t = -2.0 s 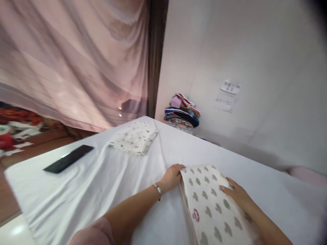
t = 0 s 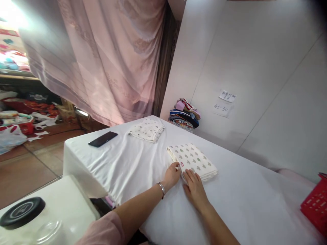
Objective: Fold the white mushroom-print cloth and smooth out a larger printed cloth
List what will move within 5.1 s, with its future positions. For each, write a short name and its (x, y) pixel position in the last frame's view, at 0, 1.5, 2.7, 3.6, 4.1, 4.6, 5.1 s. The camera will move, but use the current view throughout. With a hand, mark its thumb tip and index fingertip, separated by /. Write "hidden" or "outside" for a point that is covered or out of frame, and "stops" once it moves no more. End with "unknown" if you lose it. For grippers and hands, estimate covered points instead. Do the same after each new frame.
left hand: (180, 169)/(181, 165) (178, 151)/(179, 151) (175, 148)/(172, 150) (213, 172)/(211, 168) (216, 170)/(212, 166) (216, 168)/(216, 165) (214, 168)/(215, 166)
right hand: (188, 183)/(184, 172) (188, 180)/(187, 167) (219, 163)/(216, 163) (220, 170)/(216, 166) stops

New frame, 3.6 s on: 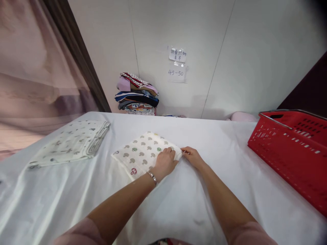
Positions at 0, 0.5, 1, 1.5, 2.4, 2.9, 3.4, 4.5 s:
left hand: (176, 161)/(174, 156) (179, 156)/(175, 153) (180, 153)/(179, 150) (178, 155)/(178, 151) (176, 155)/(175, 156) (175, 154)/(175, 156) (177, 154)/(176, 155) (171, 167)/(171, 164)

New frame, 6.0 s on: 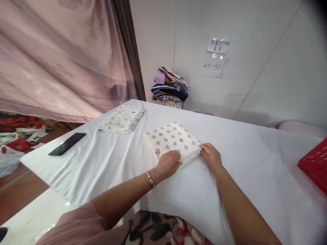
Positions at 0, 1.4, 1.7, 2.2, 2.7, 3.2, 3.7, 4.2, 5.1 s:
white mushroom-print cloth: (172, 142) (189, 152) (187, 151) (184, 150) (184, 148) (184, 148) (185, 148) (184, 147) (186, 153)
left hand: (180, 162)/(178, 162) (169, 170)/(168, 170) (155, 149)/(153, 142) (160, 146)/(161, 140) (161, 144)/(163, 142) (162, 145)/(166, 139) (163, 144)/(166, 139) (162, 144)/(166, 140) (158, 146)/(162, 139)
right hand: (203, 150)/(199, 147) (211, 145)/(215, 144) (213, 149)/(221, 143) (185, 175)/(180, 162) (187, 168)/(182, 159) (177, 163)/(175, 151) (178, 163)/(176, 148) (173, 157)/(175, 144) (186, 170)/(180, 158)

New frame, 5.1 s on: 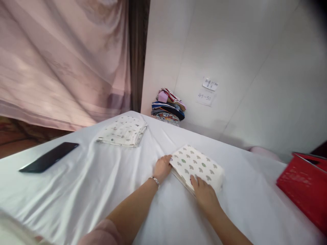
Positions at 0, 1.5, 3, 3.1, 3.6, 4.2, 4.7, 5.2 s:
left hand: (168, 162)/(171, 155) (167, 163)/(165, 160) (174, 166)/(176, 163) (173, 166)/(176, 164) (172, 166)/(177, 163) (181, 176)/(181, 177) (179, 175)/(180, 172) (176, 171)/(177, 172)
right hand: (199, 187)/(190, 174) (193, 158)/(194, 152) (184, 149)/(186, 144) stops

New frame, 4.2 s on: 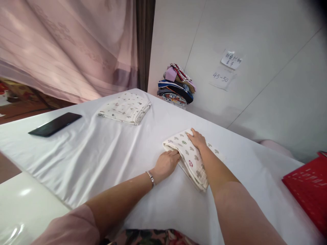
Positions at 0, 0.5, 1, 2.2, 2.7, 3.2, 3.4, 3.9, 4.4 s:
left hand: (179, 160)/(179, 160) (177, 158)/(178, 156) (174, 154)/(175, 155) (179, 164)/(182, 166) (179, 164)/(182, 165) (179, 165)/(183, 164) (183, 168)/(185, 167) (182, 168)/(183, 170) (181, 170)/(182, 171)

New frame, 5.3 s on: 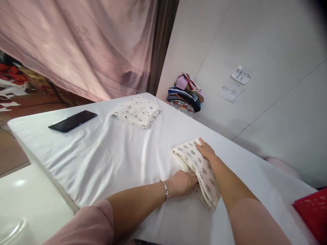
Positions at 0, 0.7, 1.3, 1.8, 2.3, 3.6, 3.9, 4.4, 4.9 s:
left hand: (192, 187)/(196, 185) (195, 188)/(196, 189) (194, 189)/(196, 189) (196, 195)/(200, 195) (196, 202)/(204, 201) (176, 152)/(177, 150) (175, 153)/(176, 151) (175, 153)/(176, 151) (173, 153)/(177, 144)
right hand: (196, 144)/(199, 139) (196, 144)/(199, 139) (197, 144)/(199, 139) (197, 143)/(200, 139) (197, 144)/(200, 139) (198, 144)/(199, 139) (180, 153)/(178, 145) (182, 153)/(179, 147) (178, 161)/(176, 147)

